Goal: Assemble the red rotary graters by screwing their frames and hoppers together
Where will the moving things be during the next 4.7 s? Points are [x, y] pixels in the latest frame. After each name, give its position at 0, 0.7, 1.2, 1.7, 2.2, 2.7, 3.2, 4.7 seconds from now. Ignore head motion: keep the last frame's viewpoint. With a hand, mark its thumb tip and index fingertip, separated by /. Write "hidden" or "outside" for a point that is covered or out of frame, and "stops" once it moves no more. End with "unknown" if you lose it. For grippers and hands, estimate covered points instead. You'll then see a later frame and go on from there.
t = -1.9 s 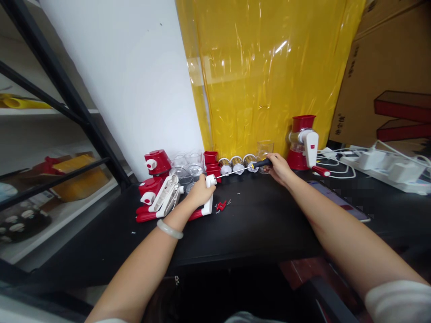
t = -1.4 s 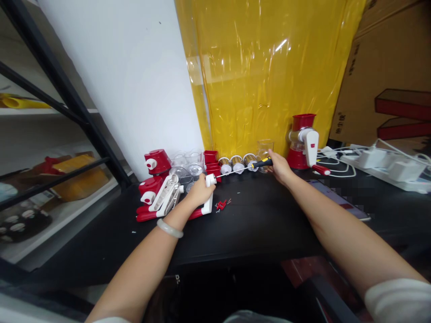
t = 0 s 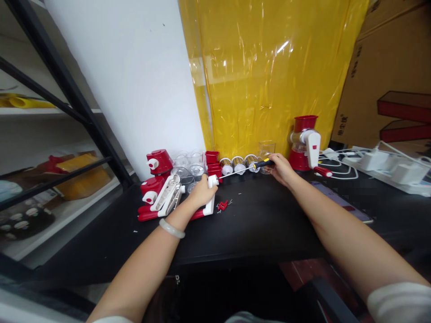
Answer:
white crank handle with red grip: [209, 205] [209, 204] [209, 204] [212, 206] [211, 205] [210, 204] [210, 200] [206, 196]
left hand: [214, 187]/[210, 182] [214, 186]/[211, 182] [214, 186]/[210, 183] [216, 187]/[212, 183] [216, 183]/[213, 179] [216, 185]/[214, 176] [220, 180]/[212, 175] [213, 179]/[206, 171]
right hand: [266, 156]/[271, 156] [265, 155]/[270, 157] [266, 151]/[271, 157] [275, 148]/[274, 159] [275, 150]/[272, 154] [276, 151]/[277, 153] [277, 146]/[278, 150] [265, 149]/[269, 154]

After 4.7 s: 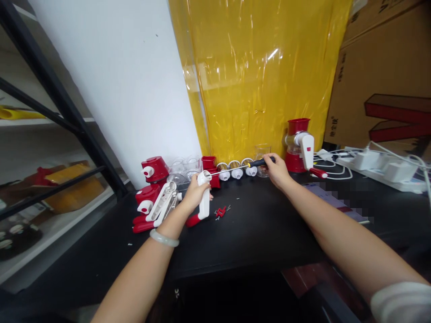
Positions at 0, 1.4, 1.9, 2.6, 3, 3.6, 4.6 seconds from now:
black and yellow screwdriver: [251, 164] [253, 166] [254, 165] [255, 165] [260, 167] stops
white crank handle with red grip: [204, 203] [205, 203] [206, 204] [205, 204] [204, 210] [202, 213] [204, 215]
left hand: [210, 186]/[204, 177] [211, 187]/[205, 178] [212, 187]/[205, 178] [212, 188]/[206, 178] [214, 194]/[213, 182] [218, 199]/[215, 183] [219, 200]/[219, 188]

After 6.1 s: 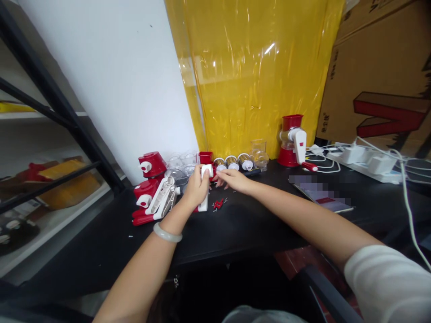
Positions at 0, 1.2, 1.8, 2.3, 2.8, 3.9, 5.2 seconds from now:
white crank handle with red grip: [204, 197] [206, 196] [207, 196] [199, 191] [202, 192] [200, 192] hidden
left hand: [208, 170]/[208, 171] [209, 172]/[207, 167] [206, 171]/[206, 165] [190, 165]/[193, 162] [202, 167]/[211, 172] [196, 165]/[219, 182] unknown
right hand: [214, 172]/[217, 180] [210, 171]/[218, 178] [211, 171]/[218, 179] [222, 163]/[228, 172] [226, 161]/[228, 170] [227, 163]/[230, 169] [210, 190]/[210, 191]

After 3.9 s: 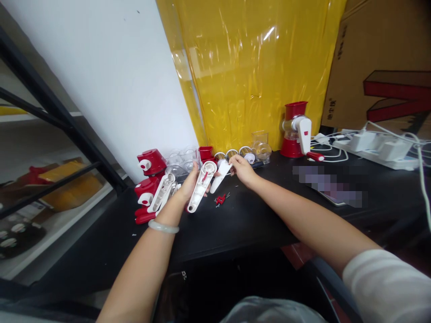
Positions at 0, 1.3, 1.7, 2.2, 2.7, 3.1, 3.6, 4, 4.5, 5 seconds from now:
white crank handle with red grip: [201, 188] hidden [204, 195] [204, 196] [204, 195] [204, 194] [203, 193] [203, 192] [206, 194] [207, 196]
right hand: [228, 157]/[231, 163] [211, 185]/[211, 186] [212, 185]/[211, 186] [212, 185]/[211, 186] [212, 185]/[210, 185] [213, 184]/[213, 184] [225, 191]/[222, 193] [226, 190]/[223, 193] [213, 182]/[213, 163] [214, 185]/[213, 172]

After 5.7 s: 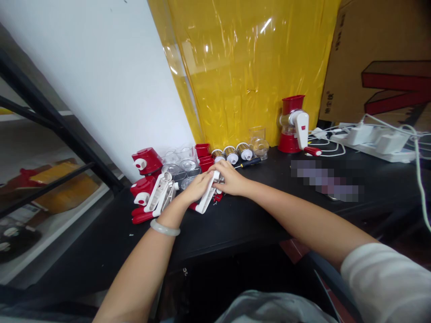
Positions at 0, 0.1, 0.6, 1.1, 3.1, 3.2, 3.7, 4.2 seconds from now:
white crank handle with red grip: [207, 194] [207, 194] [206, 194] [206, 194] [193, 183] [195, 185] [199, 186] [196, 191]
white crank cover plate: hidden hidden hidden hidden [206, 164] [208, 165] [214, 165] [216, 173]
left hand: [215, 172]/[215, 182] [216, 172]/[216, 181] [216, 172]/[217, 179] [216, 172]/[218, 179] [191, 157]/[198, 164] [194, 158]/[200, 166] [199, 159]/[205, 169] [199, 166]/[198, 172]
right hand: [213, 185]/[208, 173] [213, 185]/[208, 174] [213, 185]/[209, 175] [213, 185]/[210, 176] [210, 169]/[212, 176] [210, 168]/[213, 175] [214, 165]/[219, 168] [215, 175]/[220, 174]

